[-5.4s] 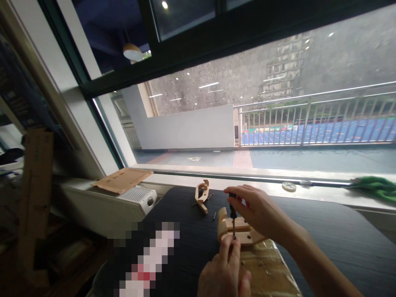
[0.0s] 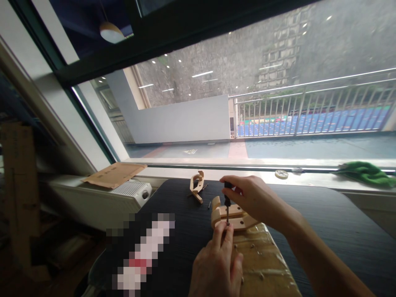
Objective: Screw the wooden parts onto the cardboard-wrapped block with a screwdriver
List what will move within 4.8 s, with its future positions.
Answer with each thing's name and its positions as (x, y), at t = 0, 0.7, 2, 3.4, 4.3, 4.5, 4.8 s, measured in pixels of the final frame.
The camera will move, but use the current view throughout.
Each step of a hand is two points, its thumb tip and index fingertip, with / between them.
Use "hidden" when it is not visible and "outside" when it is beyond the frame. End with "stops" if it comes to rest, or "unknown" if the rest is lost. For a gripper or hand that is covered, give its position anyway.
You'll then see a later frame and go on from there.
right hand: (224, 189)/(219, 184) (225, 190)/(224, 191) (225, 192)/(224, 195) (229, 197)/(219, 197) (227, 195)/(219, 197) (225, 192)/(225, 196) (229, 197)/(221, 201)

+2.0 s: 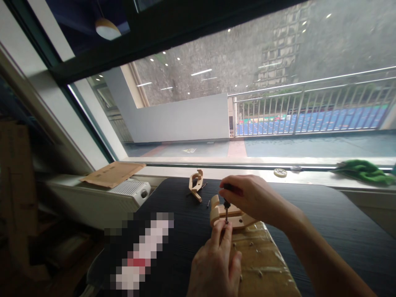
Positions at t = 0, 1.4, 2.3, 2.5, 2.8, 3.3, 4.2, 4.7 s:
right hand: (224, 191)/(223, 194) (227, 196)/(218, 196) (226, 194)/(218, 196) (224, 191)/(224, 195) (227, 195)/(220, 199) (225, 190)/(221, 194) (224, 196)/(213, 194) (224, 189)/(220, 191)

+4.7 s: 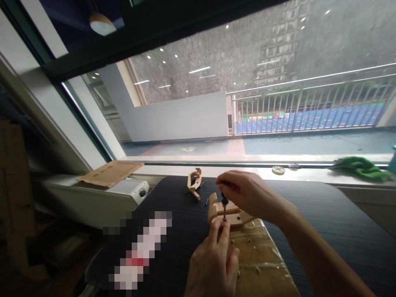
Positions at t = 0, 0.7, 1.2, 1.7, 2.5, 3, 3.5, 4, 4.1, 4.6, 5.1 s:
black-handled screwdriver: (225, 201) (224, 202) (223, 200) (225, 201) (224, 201) (224, 200) (225, 200) (229, 211) (232, 222) (232, 249) (232, 257)
left hand: (232, 250)/(229, 221) (232, 249)/(229, 221) (231, 250)/(232, 223) (216, 223)/(212, 213) (218, 227)/(218, 218) (218, 227)/(218, 218) (219, 225)/(219, 218) (225, 234)/(226, 222) (227, 244)/(228, 230) (221, 263)/(223, 249) (221, 268)/(224, 251)
right hand: (222, 187)/(218, 189) (221, 191)/(218, 192) (219, 189)/(226, 193) (227, 190)/(218, 187) (225, 190)/(218, 190) (220, 188)/(219, 187) (221, 187)/(224, 190) (223, 194)/(226, 195) (224, 203)/(228, 202) (229, 234)/(232, 228) (225, 250)/(227, 228)

